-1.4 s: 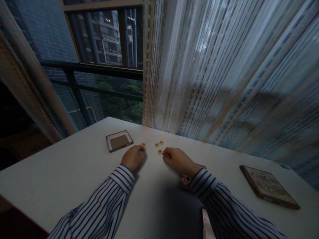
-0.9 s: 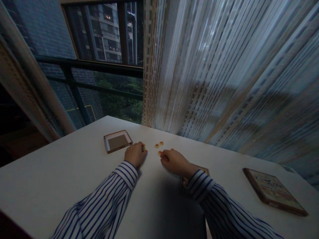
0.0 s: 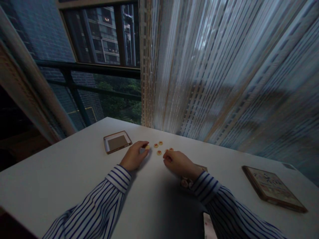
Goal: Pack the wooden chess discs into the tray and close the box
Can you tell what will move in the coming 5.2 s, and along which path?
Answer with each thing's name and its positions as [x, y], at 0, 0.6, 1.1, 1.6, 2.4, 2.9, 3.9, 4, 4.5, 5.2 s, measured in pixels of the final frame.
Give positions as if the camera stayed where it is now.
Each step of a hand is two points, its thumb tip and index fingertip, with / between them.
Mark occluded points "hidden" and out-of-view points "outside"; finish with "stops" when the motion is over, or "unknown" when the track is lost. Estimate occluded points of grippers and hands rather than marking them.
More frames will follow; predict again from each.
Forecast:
wooden chess disc with red character: [148, 147] [154, 150] [171, 156] [186, 163] [193, 166] [195, 169] [203, 171] [203, 172] [203, 175] [201, 178]
left hand: [148, 149]/[149, 144] [153, 148]/[156, 146] [169, 156]/[172, 153] [186, 163]/[186, 158] [191, 166]/[190, 162] [187, 165]/[186, 163] [182, 173]/[183, 168] stops
right hand: [167, 161]/[163, 160] [170, 158]/[166, 155] [173, 163]/[170, 156] [188, 168]/[186, 161] [195, 171]/[192, 163] [196, 174]/[193, 166] [203, 175]/[201, 170] [203, 175]/[201, 171] [204, 177]/[202, 176] [203, 180]/[203, 181]

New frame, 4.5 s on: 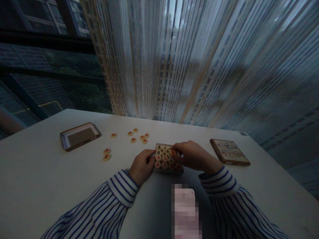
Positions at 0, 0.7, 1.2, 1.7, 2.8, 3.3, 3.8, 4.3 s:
wooden chess disc with red character: [174, 153] [173, 156] [172, 157] stops
right hand: [174, 154]/[174, 154] [174, 157]/[175, 159] [173, 158]/[175, 161] [173, 158]/[174, 161] [174, 160]/[176, 163] [170, 158]/[169, 158] [173, 155]/[170, 154] [181, 149]/[182, 150]

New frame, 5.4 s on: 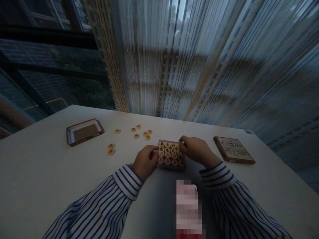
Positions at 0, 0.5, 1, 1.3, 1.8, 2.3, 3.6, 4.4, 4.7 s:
wooden chess disc with red character: [111, 152] [111, 152] [111, 152] [111, 152] [111, 152] [111, 152] [112, 150] [117, 153] [121, 155]
left hand: [157, 152]/[160, 149] [156, 151]/[158, 148] [156, 151]/[158, 148] [156, 151]/[158, 147] [149, 151]/[151, 149] [127, 157]/[128, 161] [111, 153]/[110, 151] [116, 155]/[113, 151] [119, 159]/[116, 155]
right hand: [182, 143]/[182, 143] [181, 143]/[180, 143] [181, 143]/[179, 141] [178, 144]/[177, 143] [170, 148]/[170, 148] [153, 155]/[150, 153] [128, 163]/[127, 159] [133, 157]/[128, 155] [135, 159]/[130, 156]

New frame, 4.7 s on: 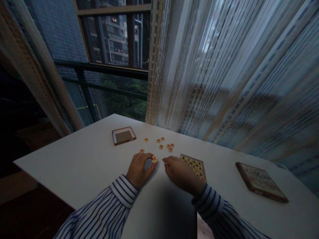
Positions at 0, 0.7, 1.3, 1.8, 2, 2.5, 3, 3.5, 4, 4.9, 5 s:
wooden chess disc with red character: [155, 159] [162, 162] [177, 162] [190, 160] [194, 157] [191, 160] [195, 162] [202, 164] [206, 168] [202, 172] [202, 172]
left hand: [154, 162]/[153, 158] [161, 165]/[161, 159] [177, 166]/[177, 159] [189, 164]/[189, 157] [191, 158]/[192, 155] [191, 160]/[192, 158] [191, 160]/[190, 161] [184, 159]/[182, 159] [183, 161]/[180, 160] stops
right hand: [166, 165]/[160, 162] [175, 167]/[169, 163] [184, 164]/[178, 163] [193, 160]/[189, 158] [198, 158]/[194, 156] [195, 164]/[191, 157] [198, 167]/[194, 159] [204, 168]/[200, 163] [206, 171]/[204, 169] [204, 173]/[203, 173] [204, 173]/[203, 174]

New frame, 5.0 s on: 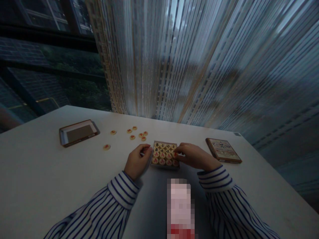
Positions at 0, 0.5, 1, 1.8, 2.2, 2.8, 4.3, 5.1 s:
left hand: [152, 148]/[151, 147] [152, 148]/[151, 147] [151, 148]/[150, 147] [151, 148]/[150, 147] [151, 148]/[150, 147] [151, 151]/[152, 150] [148, 155]/[149, 154] [116, 156]/[119, 157]
right hand: [175, 156]/[176, 157] [176, 157]/[176, 158] [178, 156]/[175, 155] [178, 156]/[176, 157] [179, 156]/[175, 156] [180, 150]/[181, 153] [176, 149]/[177, 153] [147, 155]/[147, 158]

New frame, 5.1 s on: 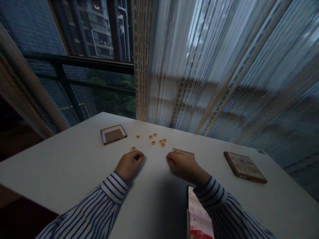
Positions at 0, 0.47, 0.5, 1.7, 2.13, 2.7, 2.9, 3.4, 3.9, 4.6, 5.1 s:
wooden chess disc with red character: [133, 148] [133, 149] [133, 149] [153, 152] [169, 160] [183, 162] [189, 162] [190, 163] [190, 164] stops
left hand: [143, 157]/[144, 158] [134, 150]/[132, 147] [134, 150]/[132, 147] [154, 156]/[153, 151] [169, 165]/[170, 160] [183, 166]/[184, 160] [188, 167]/[191, 159] [190, 166]/[191, 161] [190, 162]/[190, 160] [190, 164]/[189, 161] [187, 162]/[186, 160]
right hand: [169, 159]/[168, 162] [157, 164]/[156, 163] [157, 164]/[156, 163] [167, 160]/[163, 160] [172, 161]/[169, 165] [186, 159]/[183, 164] [192, 159]/[188, 163] [196, 167]/[192, 162] [195, 166]/[191, 164] [194, 169]/[191, 163] [193, 168]/[193, 163]

